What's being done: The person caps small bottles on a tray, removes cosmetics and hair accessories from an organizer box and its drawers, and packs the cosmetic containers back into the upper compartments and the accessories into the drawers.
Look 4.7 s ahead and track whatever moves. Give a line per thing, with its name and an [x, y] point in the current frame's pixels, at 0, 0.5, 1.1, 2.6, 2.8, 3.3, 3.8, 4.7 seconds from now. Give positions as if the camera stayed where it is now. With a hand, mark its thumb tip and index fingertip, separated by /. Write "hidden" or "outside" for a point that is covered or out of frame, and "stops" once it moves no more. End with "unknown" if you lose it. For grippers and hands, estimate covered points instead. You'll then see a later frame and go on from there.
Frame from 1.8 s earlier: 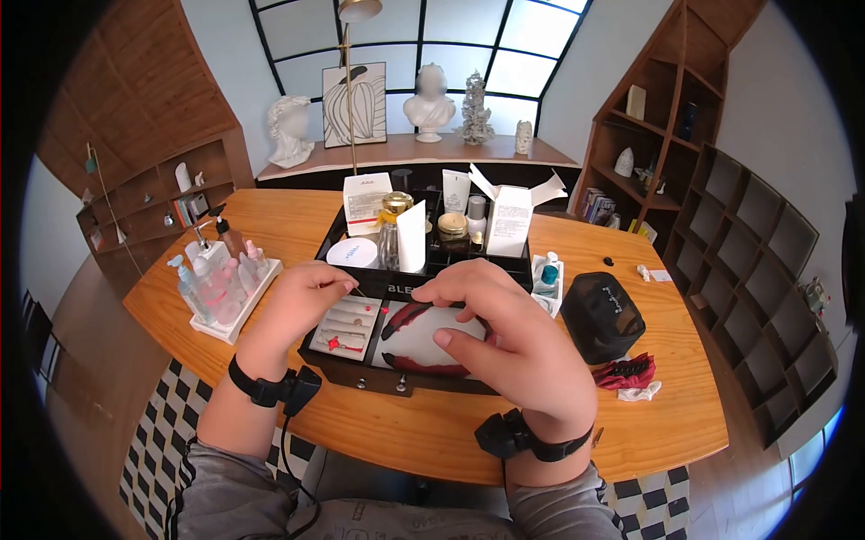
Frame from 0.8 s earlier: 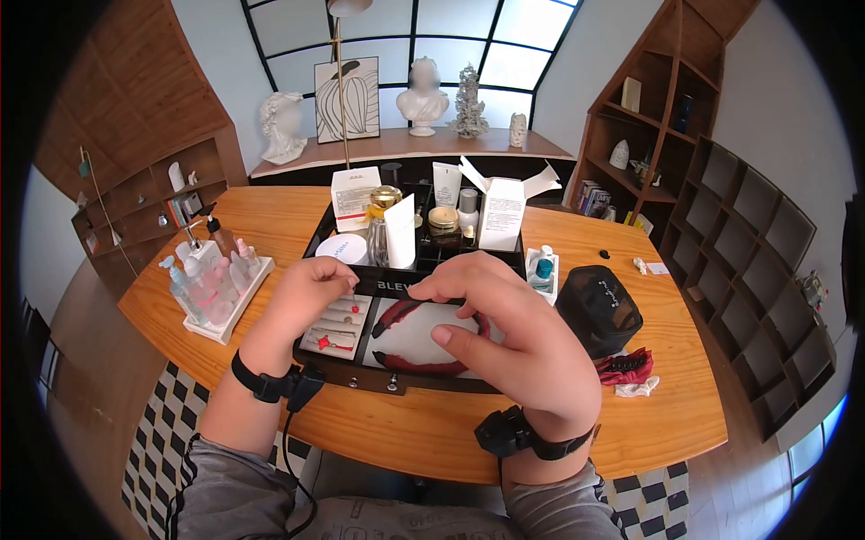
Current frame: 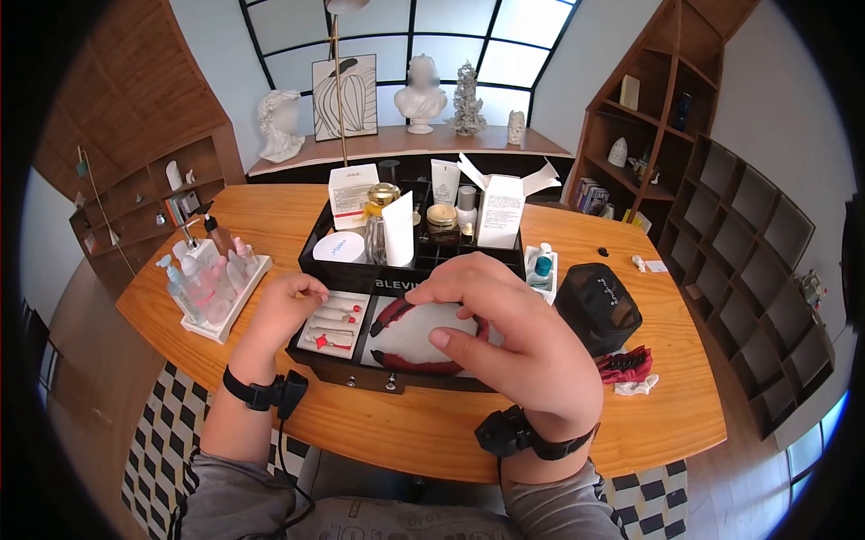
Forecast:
small metal hair clip: hidden hidden hidden [389, 325] [356, 319] [349, 344] [351, 339] [350, 330]
left hand: [319, 300]/[322, 297] [290, 274]/[293, 272] [289, 284]/[293, 284] stops
right hand: [444, 339]/[422, 299] [444, 333]/[423, 296] [495, 384]/[478, 343] [346, 338]/[336, 309] [321, 329]/[312, 313] [323, 346]/[310, 336] [332, 352]/[311, 334] [566, 418]/[581, 399]

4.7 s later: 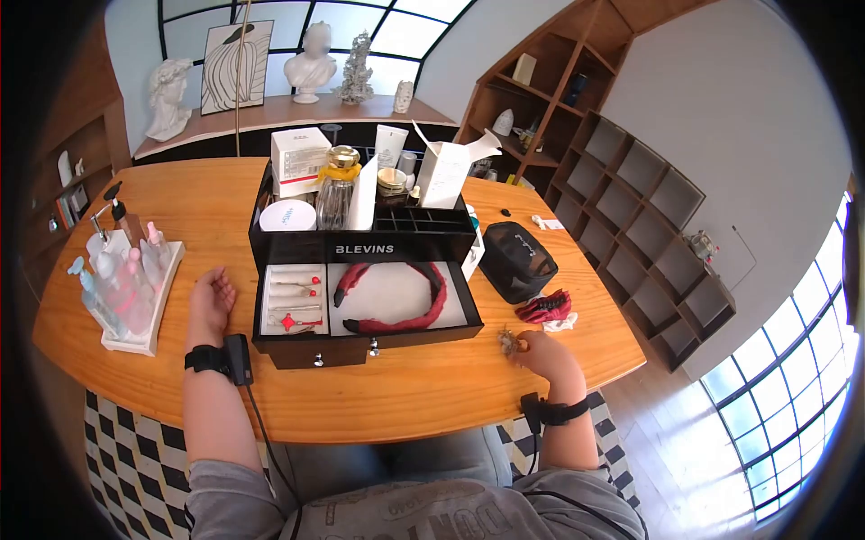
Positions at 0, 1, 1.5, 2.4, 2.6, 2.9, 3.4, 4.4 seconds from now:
gold flower hair claw: [511, 344] [515, 343] [530, 302] [394, 209] [357, 228] [347, 226] [389, 204] [479, 182]
left hand: [216, 266]/[219, 269] [217, 267]/[220, 270] [217, 266]/[220, 269] [176, 260]/[177, 246] [321, 308]/[313, 261] [378, 304]/[373, 299] [297, 267]/[302, 269] [293, 284]/[299, 277]
right hand: [515, 356]/[521, 338] [528, 355]/[527, 348] [535, 321]/[536, 319] [414, 262]/[405, 248] [377, 272]/[367, 260] [369, 268]/[361, 261] [412, 250]/[409, 239] [494, 231]/[493, 215]

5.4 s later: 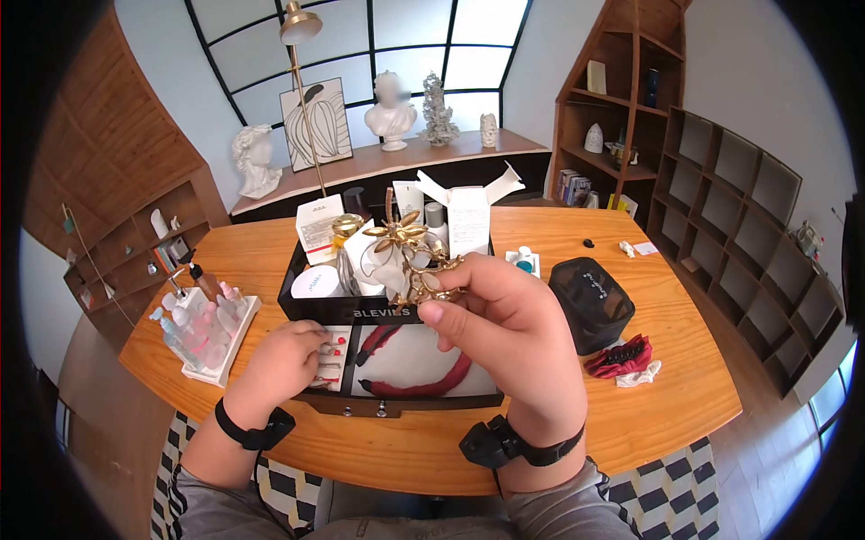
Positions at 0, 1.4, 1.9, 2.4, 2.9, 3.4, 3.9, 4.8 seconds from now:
gold flower hair claw: [408, 254] [390, 261] [395, 262] [394, 263] [399, 264] [412, 264] [420, 266] [353, 304]
wide black divided drawer: [397, 364] [397, 364] [397, 364] [397, 364] [397, 364] [392, 366] [393, 341] [388, 332]
left hand: [313, 350]/[327, 340] [311, 348]/[325, 336] [312, 347]/[325, 335] [311, 349]/[325, 334] [305, 344]/[319, 330] [366, 458]/[383, 427] [368, 392]/[371, 355] [275, 317]/[283, 315]
right hand: [422, 309]/[426, 295] [416, 322]/[423, 306] [421, 323]/[427, 307] [421, 325]/[426, 308] [426, 320]/[431, 311] [435, 328]/[442, 312] [441, 330]/[448, 306] [374, 337]/[374, 323]

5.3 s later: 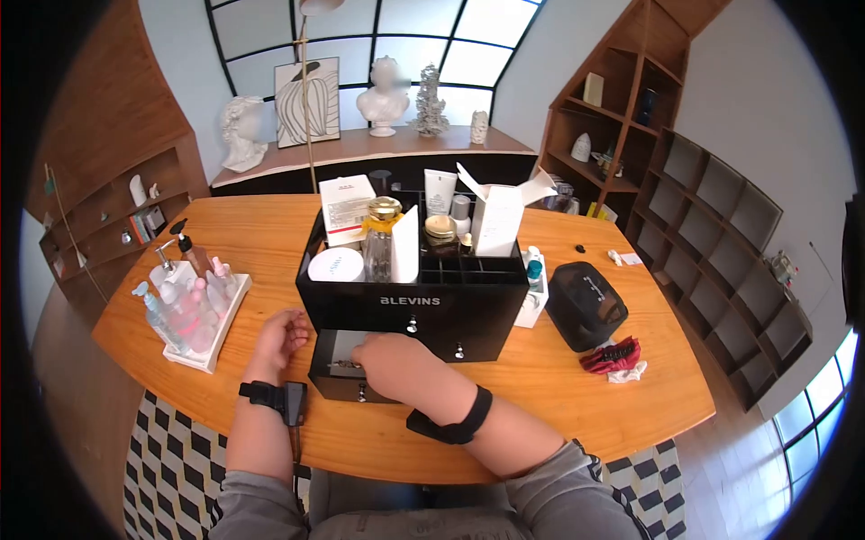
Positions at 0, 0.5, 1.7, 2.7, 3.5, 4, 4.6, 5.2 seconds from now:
gold flower hair claw: [347, 364] [356, 373] [363, 372] [348, 365] [388, 329] [378, 347] [423, 337] [421, 349]
wide black divided drawer: [412, 321] [412, 321] [412, 321] [412, 321] [405, 323] [402, 330] [407, 355] [407, 355]
right hand: [373, 364]/[365, 363] [373, 362]/[371, 363] [401, 392]/[392, 379] [359, 372]/[353, 369] [389, 340]/[402, 335] [384, 358]/[400, 357] [442, 351]/[435, 341] [445, 337]/[434, 330]

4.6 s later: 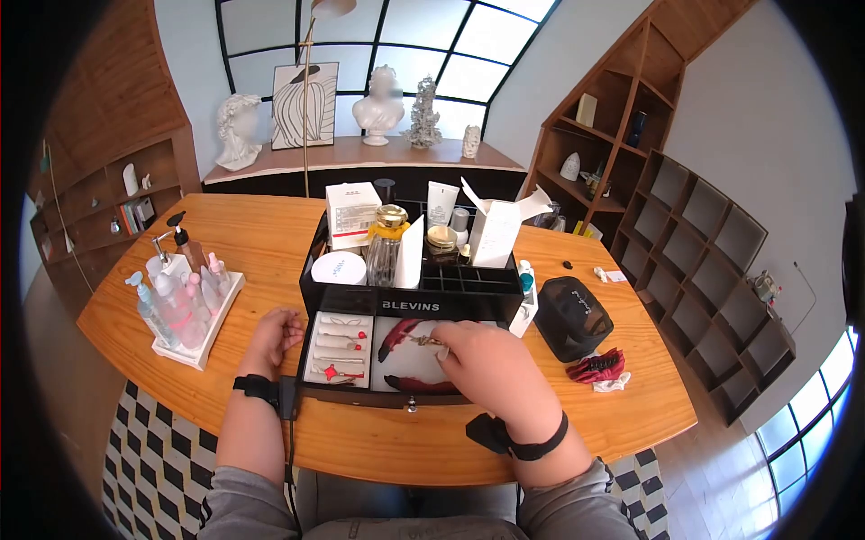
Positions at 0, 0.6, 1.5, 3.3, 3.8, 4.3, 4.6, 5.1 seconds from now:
red bow hair clip: [596, 366] [596, 366] [596, 366] [590, 367] [595, 364] [407, 367] [340, 358] [356, 368]
wide black divided drawer: [408, 356] [408, 356] [410, 343] [410, 324] stops
right hand: [444, 353]/[437, 344] [445, 341]/[434, 334] [427, 384]/[423, 379] [601, 380]/[604, 357] [601, 376]/[608, 356] [430, 387]/[432, 344] [356, 365]/[356, 355] [361, 391]/[367, 386]

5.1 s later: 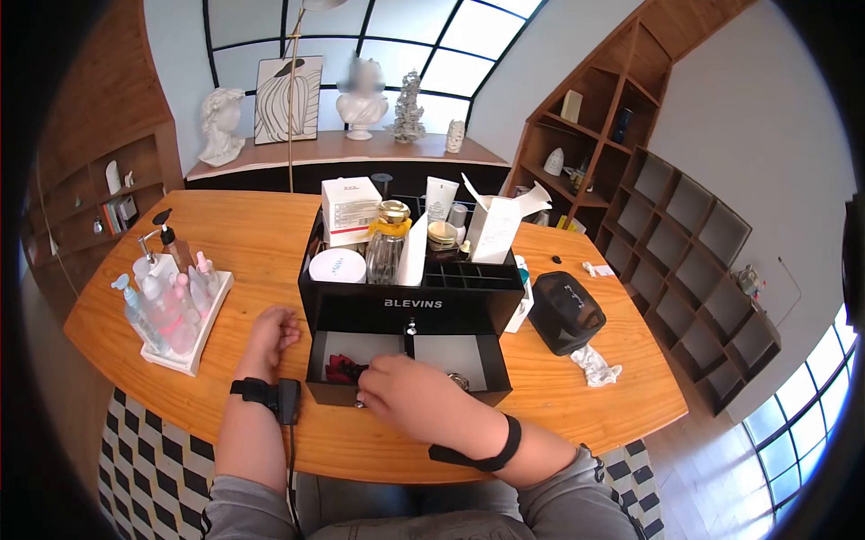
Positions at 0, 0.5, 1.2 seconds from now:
small black drawer: [357, 370] [369, 367] [360, 351]
small black drawer with bracelet: [459, 369] [459, 369] [458, 351]
right hand: [367, 393]/[372, 387] [390, 413]/[398, 402] [386, 366]/[391, 359]

